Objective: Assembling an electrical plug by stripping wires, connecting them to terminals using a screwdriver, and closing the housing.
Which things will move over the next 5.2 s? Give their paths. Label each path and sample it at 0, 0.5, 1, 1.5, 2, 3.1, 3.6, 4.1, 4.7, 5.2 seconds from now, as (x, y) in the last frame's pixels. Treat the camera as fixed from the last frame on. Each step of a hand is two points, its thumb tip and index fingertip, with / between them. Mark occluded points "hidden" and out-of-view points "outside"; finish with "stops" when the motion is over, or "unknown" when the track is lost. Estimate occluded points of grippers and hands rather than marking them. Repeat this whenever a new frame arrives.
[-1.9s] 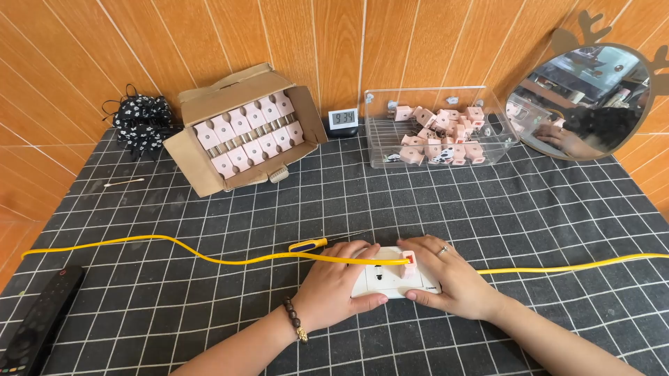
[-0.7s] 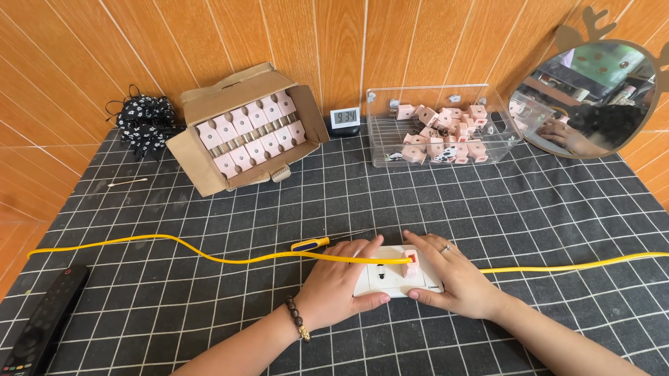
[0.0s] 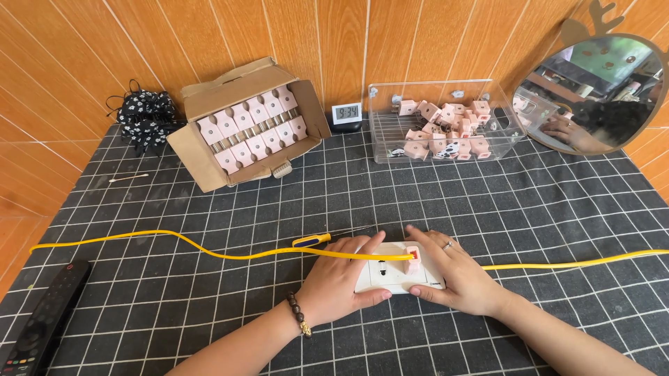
left hand: (389, 295)/(383, 236) (388, 294)/(380, 233) (388, 294)/(382, 245) (389, 294)/(382, 236) (389, 295)/(380, 232) (389, 294)/(382, 244) (390, 295)/(383, 237) (389, 295)/(382, 244) (388, 295)/(378, 231) (392, 307)/(405, 276)
right hand: (411, 291)/(410, 230) (411, 291)/(410, 229) (411, 290)/(405, 236) (412, 290)/(408, 232) (410, 291)/(411, 229) (411, 289)/(403, 242) (410, 292)/(411, 228) (410, 290)/(403, 241) (411, 293)/(417, 222) (406, 306)/(413, 232)

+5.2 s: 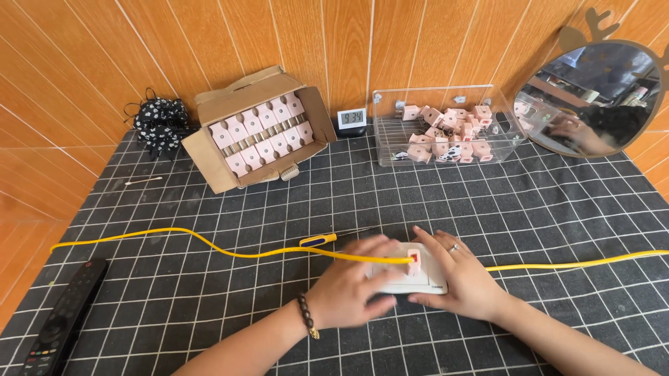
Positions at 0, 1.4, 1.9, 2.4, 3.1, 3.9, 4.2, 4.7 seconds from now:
white power strip: (408, 272) (528, 228) stops
yellow cable: (226, 253) (230, 234) (234, 242) (233, 242) stops
yellow-handled screwdriver: (327, 238) hidden (340, 220) (348, 240) (361, 244) (353, 243) (355, 239) (352, 245)
pink plug housing: (413, 262) (418, 236) (414, 234) (412, 234) (416, 233) (416, 239) stops
metal plug prong: hidden (428, 218) (411, 214) (410, 214) (415, 213) (415, 219) stops
metal plug prong: hidden (434, 220) (420, 215) (418, 215) (422, 216) (419, 222) stops
left hand: (396, 302)/(409, 272) (364, 245)/(370, 240) (331, 219)/(338, 208) (355, 242)/(363, 237) (356, 251)/(363, 240) (348, 235)/(355, 238) (351, 238)/(361, 230) (348, 237)/(353, 241)
right hand: (410, 303)/(417, 231) (420, 241)/(407, 232) (425, 227)/(399, 224) (422, 232)/(399, 222) (419, 238)/(407, 221) (409, 242)/(404, 222) stops

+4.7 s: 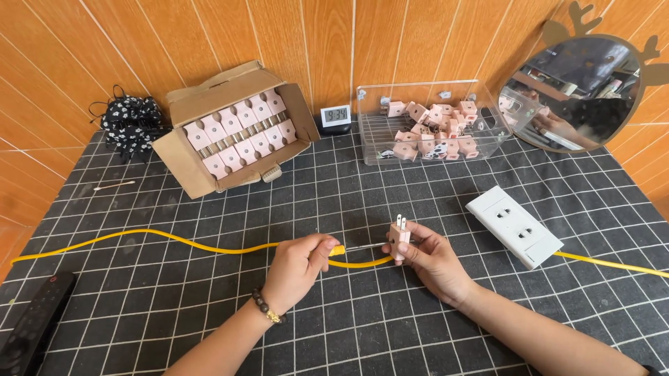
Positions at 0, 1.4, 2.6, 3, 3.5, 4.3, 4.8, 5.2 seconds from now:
yellow-handled screwdriver: (336, 251) (339, 245) (336, 243) (337, 239) (341, 291) (336, 294) (338, 295) (342, 302)
pink plug housing: (399, 240) (401, 239) (408, 239) (406, 247) (406, 243) (417, 212) (429, 210) (429, 210)
pink plug cover half: hidden hidden (401, 236) (393, 228) (361, 234) (375, 218) (415, 200) (415, 200)
metal plug prong: (398, 220) (400, 219) (413, 224) (411, 223) (401, 225) (394, 216) (398, 225) (397, 226)
metal plug prong: (403, 223) (405, 221) (418, 225) (416, 224) (404, 225) (396, 219) (402, 221) (407, 226)
left hand: (331, 242)/(337, 245) (333, 241)/(344, 233) (332, 242)/(340, 235) (333, 242)/(344, 232) (354, 273)/(354, 265) (353, 273)/(354, 266) (354, 274)/(355, 267) (357, 281)/(359, 274)
right hand: (395, 245)/(389, 224) (396, 241)/(389, 221) (399, 235)/(392, 232) (404, 223)/(387, 222) (408, 222)/(389, 223) (380, 290)/(367, 243) (406, 246)/(396, 240) (397, 244)/(397, 241)

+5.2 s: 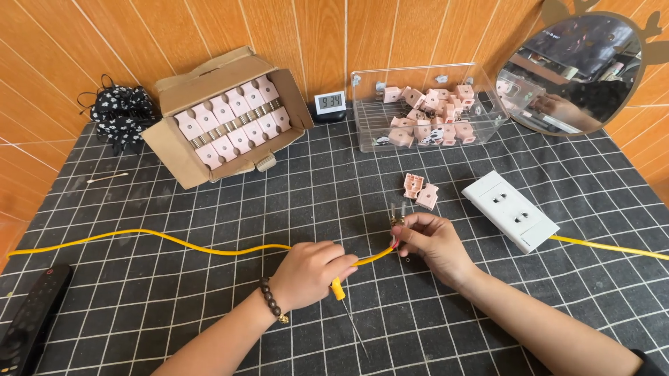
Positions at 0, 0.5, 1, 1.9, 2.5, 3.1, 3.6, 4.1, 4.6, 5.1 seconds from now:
yellow cable: (204, 250) (197, 243) (200, 240) (206, 238) (212, 234) (207, 240) stops
yellow-handled screwdriver: (338, 289) (325, 231) (339, 238) (337, 243) (330, 243) (345, 264) (345, 268) (347, 274) (332, 237) (337, 242)
metal plug prong: (393, 213) (393, 214) (393, 219) (391, 225) (389, 226) (391, 221) (390, 219) (373, 217) stops
metal plug prong: (402, 213) (402, 218) (403, 217) (401, 224) (397, 225) (401, 222) (398, 221) (398, 225) stops
left hand: (353, 269)/(355, 262) (344, 247)/(323, 211) (336, 242)/(344, 230) (331, 241)/(341, 235) (325, 234)/(334, 236) (352, 269)/(350, 256) (341, 268)/(348, 258) (355, 281)/(356, 259) (334, 243)/(342, 234) (334, 246)/(344, 237)
right hand: (393, 231)/(393, 229) (404, 214)/(394, 211) (406, 217)/(398, 213) (402, 228)/(399, 227) (397, 229)/(392, 229) (401, 223)/(396, 219) (403, 218)/(399, 216) (399, 226)/(390, 220) (401, 224)/(392, 222) (398, 227)/(393, 225)

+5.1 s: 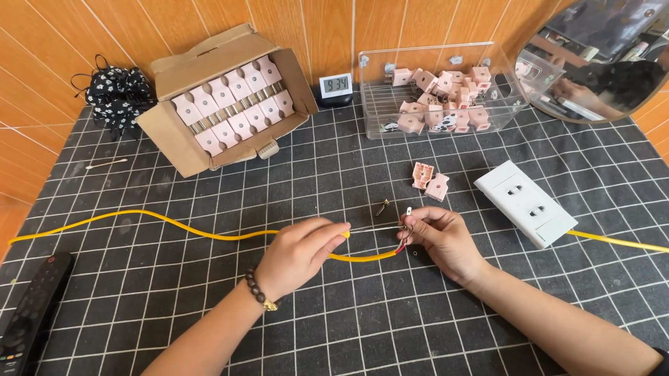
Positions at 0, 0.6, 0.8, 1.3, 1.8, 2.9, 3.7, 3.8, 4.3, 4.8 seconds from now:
yellow cable: (205, 234) (201, 235) (200, 236) (194, 236) (195, 230) (170, 198) stops
yellow-handled screwdriver: (344, 234) (335, 230) (336, 236) (347, 260) (339, 251) (347, 272) (343, 271) (341, 272) (348, 287) (356, 291)
pink plug housing: (437, 187) (437, 187) (437, 187) (437, 187) (437, 187) (433, 190) (428, 224) (414, 219) (387, 274) (387, 279)
metal plug prong: (408, 218) (407, 218) (405, 220) (407, 216) (406, 221) (371, 256) (372, 256) (373, 258) (380, 271) (381, 274)
left hand: (340, 237)/(351, 229) (338, 233)/(347, 214) (333, 227)/(341, 226) (345, 264)/(352, 241) (341, 243)/(344, 236) (357, 257)/(365, 246) (357, 257)/(366, 250) (358, 257)/(368, 250) (365, 275)/(372, 266) (351, 265)/(373, 267)
right hand: (407, 218)/(402, 216) (406, 218)/(401, 216) (405, 221)/(400, 219) (412, 216)/(409, 211) (409, 216)/(406, 215) (429, 208)/(429, 182) (419, 231)/(426, 213) (410, 231)/(411, 222) (381, 291)/(377, 299) (380, 284)/(376, 298)

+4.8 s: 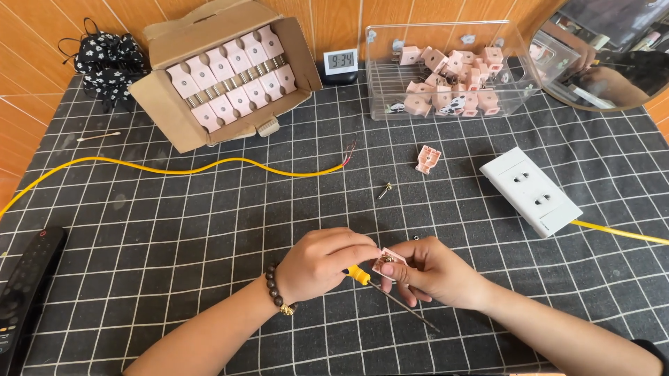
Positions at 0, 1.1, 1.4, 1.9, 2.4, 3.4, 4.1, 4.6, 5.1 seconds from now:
yellow-handled screwdriver: (359, 275) (349, 227) (349, 229) (353, 227) (354, 224) (355, 222) (331, 218) (342, 230) (332, 238)
pink plug housing: (390, 264) (426, 206) (426, 207) (422, 209) (422, 208) (421, 207) (416, 196) (408, 212) (398, 223)
metal plug prong: (385, 190) (385, 190) (385, 190) (385, 190) (385, 190) (385, 190) (383, 203) (361, 216) (365, 222)
metal plug prong: (385, 259) (414, 196) (414, 196) (410, 196) (409, 196) (408, 195) (415, 180) (402, 196) (399, 206)
left hand: (354, 249)/(377, 251) (351, 230)/(357, 218) (349, 233)/(357, 222) (359, 236)/(364, 226) (358, 233)/(367, 226) (353, 229)/(361, 215) (348, 220)/(347, 216) (346, 231)/(363, 203) (354, 225)/(363, 217)
right hand: (383, 269)/(378, 283) (412, 205)/(410, 206) (413, 208)/(410, 200) (416, 210)/(413, 197) (414, 211)/(413, 201) (414, 211)/(412, 208) (415, 182)/(403, 208) (406, 198)/(392, 224) (392, 216)/(382, 232)

